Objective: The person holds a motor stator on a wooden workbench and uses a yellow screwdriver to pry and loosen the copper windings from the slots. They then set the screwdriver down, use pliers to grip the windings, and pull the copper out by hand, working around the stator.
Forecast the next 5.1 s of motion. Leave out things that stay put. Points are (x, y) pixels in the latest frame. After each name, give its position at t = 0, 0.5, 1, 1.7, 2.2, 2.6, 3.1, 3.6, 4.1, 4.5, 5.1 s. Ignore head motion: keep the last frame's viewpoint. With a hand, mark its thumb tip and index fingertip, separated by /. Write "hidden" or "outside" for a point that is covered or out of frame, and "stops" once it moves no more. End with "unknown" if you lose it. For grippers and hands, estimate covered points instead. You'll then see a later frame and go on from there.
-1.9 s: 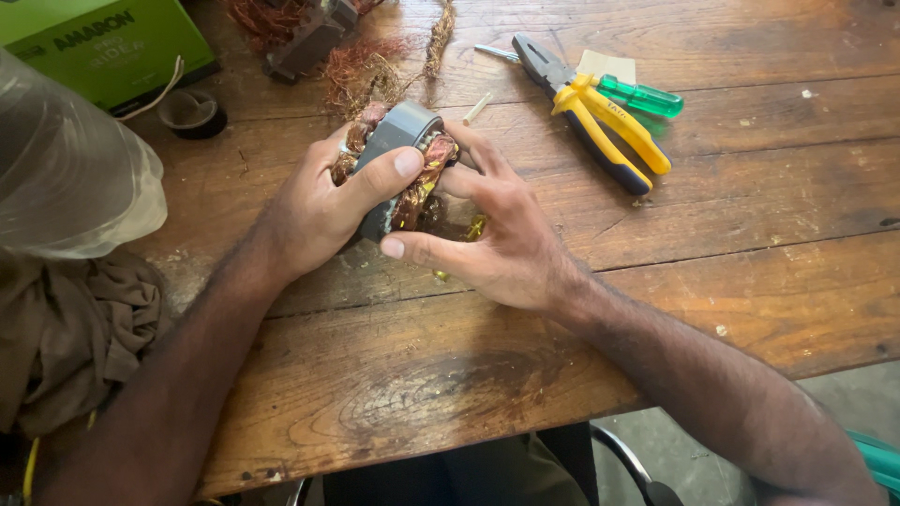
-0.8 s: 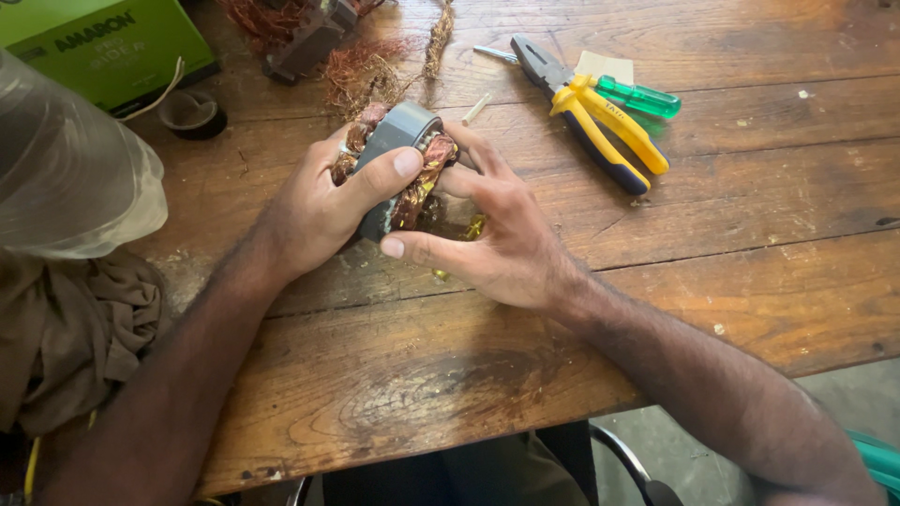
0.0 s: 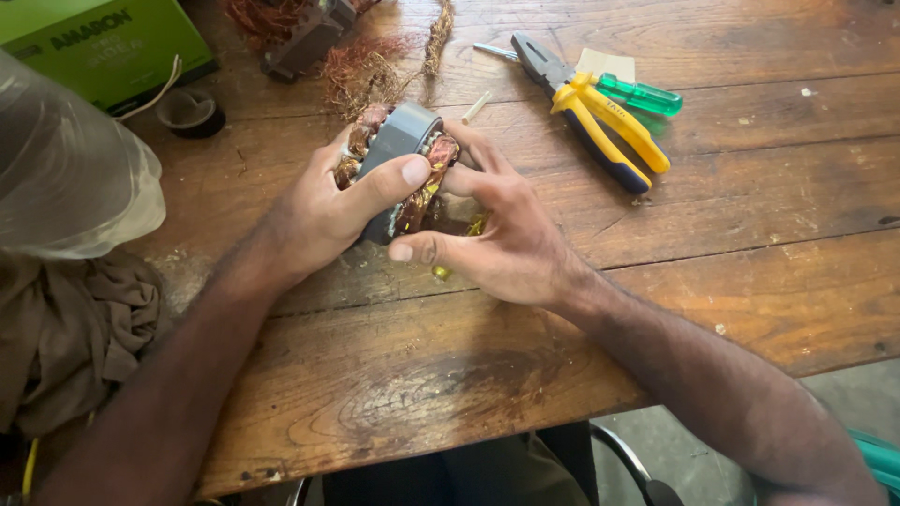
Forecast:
grey motor stator with copper windings: (397, 170) (395, 167) (394, 167) (393, 167) (395, 167) (394, 166) (397, 165) (418, 160) (401, 162) stops
left hand: (416, 166)/(433, 149) (409, 157)/(427, 151) (407, 158)/(426, 149) (407, 157)/(425, 149) (409, 157)/(429, 146) (407, 158)/(427, 151) (417, 146)/(440, 139) (463, 176)/(408, 134) (427, 144)/(423, 161) (421, 149)/(431, 144) (416, 150)/(439, 149)
right hand: (399, 263)/(399, 188) (400, 262)/(401, 189) (398, 260)/(398, 188) (400, 261)/(400, 191) (403, 260)/(405, 187) (404, 263)/(405, 195) (439, 216)/(444, 172) (343, 343)/(316, 261) (436, 234)/(428, 202) (454, 182)/(459, 166) (438, 213)/(423, 165)

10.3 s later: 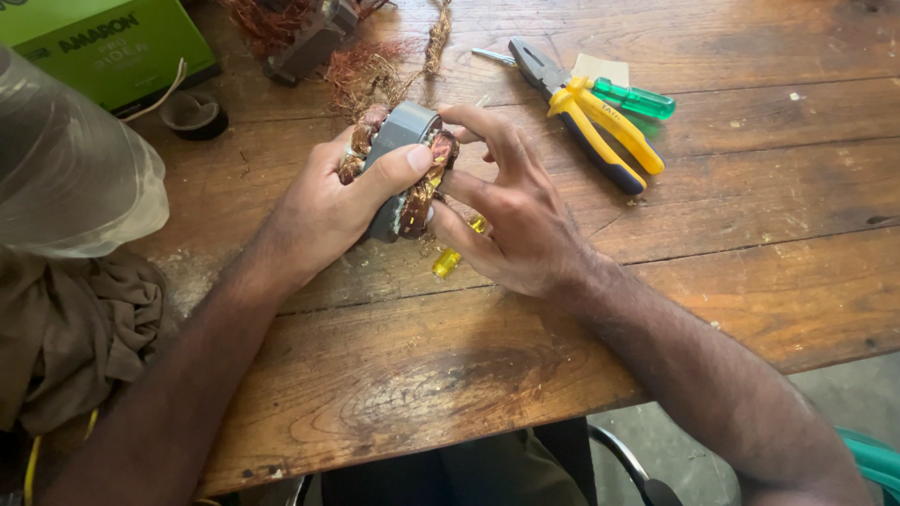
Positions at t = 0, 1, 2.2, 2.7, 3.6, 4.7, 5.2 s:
right hand: (438, 214)/(420, 181) (438, 214)/(420, 180) (399, 259)/(400, 152) (408, 239)/(402, 167) (423, 249)/(421, 204) unknown

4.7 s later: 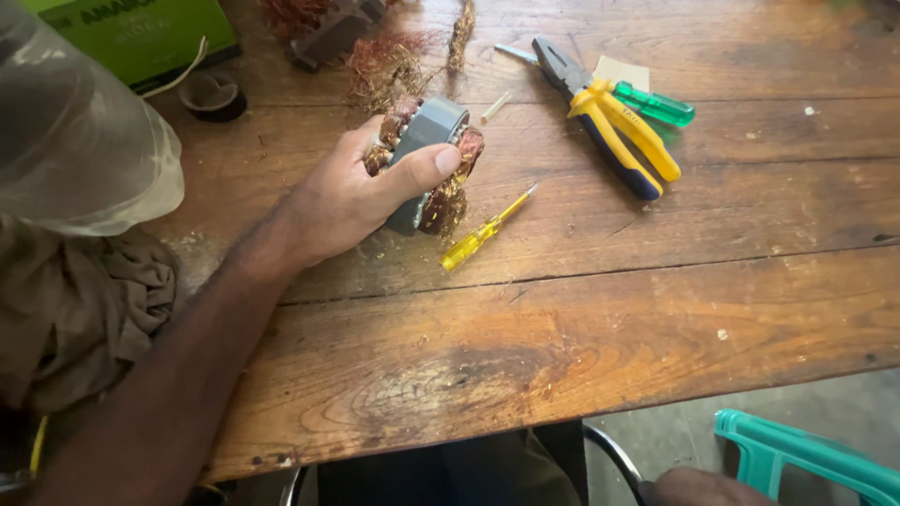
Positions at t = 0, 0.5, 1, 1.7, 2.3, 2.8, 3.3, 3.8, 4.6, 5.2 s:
left hand: (451, 157)/(466, 144) (449, 155)/(459, 143) (449, 156)/(466, 139) (448, 155)/(461, 148) (444, 151)/(458, 146) (444, 155)/(464, 143) (445, 153)/(462, 149) (447, 156)/(466, 142) (432, 151)/(456, 152) (430, 148)/(453, 152)

